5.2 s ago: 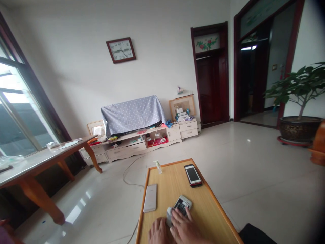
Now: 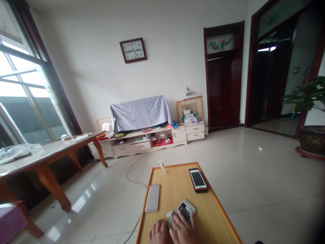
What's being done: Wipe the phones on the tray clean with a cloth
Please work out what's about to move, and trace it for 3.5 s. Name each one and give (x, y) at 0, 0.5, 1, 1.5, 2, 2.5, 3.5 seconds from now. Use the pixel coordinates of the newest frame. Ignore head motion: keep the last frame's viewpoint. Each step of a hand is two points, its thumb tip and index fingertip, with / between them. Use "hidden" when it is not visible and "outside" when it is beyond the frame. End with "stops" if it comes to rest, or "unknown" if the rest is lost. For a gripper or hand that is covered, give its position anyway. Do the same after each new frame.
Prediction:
white smartphone with exposed battery: (183, 213) (182, 216) (180, 218) (180, 218) (180, 218) (179, 218) (182, 213)
small white wiping cloth: (171, 218) (177, 212) (188, 207) (185, 212) (185, 212) (182, 211) (170, 219)
right hand: (171, 228)/(168, 219) (175, 227)/(173, 220) (188, 219)/(186, 210) (190, 217)/(187, 207) (190, 215)/(189, 218) (191, 210)/(189, 199) (168, 240)/(167, 222)

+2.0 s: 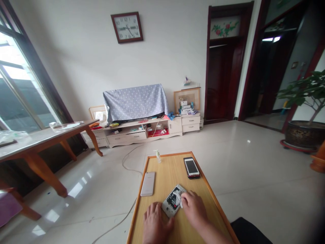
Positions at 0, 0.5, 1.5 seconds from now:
small white wiping cloth: (179, 196) (175, 195) (164, 202)
left hand: (169, 219)/(162, 206) (169, 219)/(162, 205) (163, 217)/(162, 206)
right hand: (184, 198)/(182, 201) (185, 194)/(183, 185) (162, 220)/(161, 204)

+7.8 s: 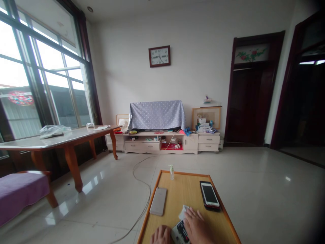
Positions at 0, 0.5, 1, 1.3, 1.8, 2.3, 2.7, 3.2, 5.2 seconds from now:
small white wiping cloth: (184, 213) (185, 218) (187, 224) (188, 227) (185, 221) (186, 213) (184, 229) (185, 236) (195, 224)

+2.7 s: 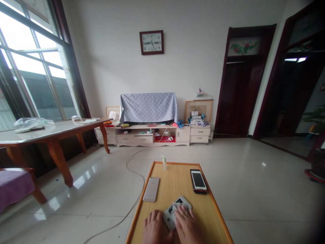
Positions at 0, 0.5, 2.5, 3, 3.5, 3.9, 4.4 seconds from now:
white smartphone with exposed battery: (176, 211) (178, 211) (177, 209) (180, 208) (174, 218) (179, 222) (180, 222)
small white wiping cloth: (174, 212) (175, 218) (184, 207) (183, 213) (181, 226) (181, 234) (186, 235)
right hand: (176, 221)/(173, 211) (178, 234)/(173, 221) (181, 201)/(182, 205) (187, 213)/(186, 208) outside/(172, 235) outside/(175, 243) outside/(180, 232)

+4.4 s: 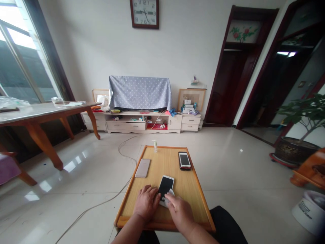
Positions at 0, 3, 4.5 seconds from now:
white smartphone with exposed battery: (166, 188) (162, 187) (160, 193)
small white wiping cloth: (170, 197) (162, 184) (161, 180)
left hand: (160, 195)/(161, 191) (157, 203)/(153, 193) (160, 203)/(155, 194)
right hand: (170, 203)/(165, 195) (161, 194)/(160, 186) (161, 183)/(159, 179)

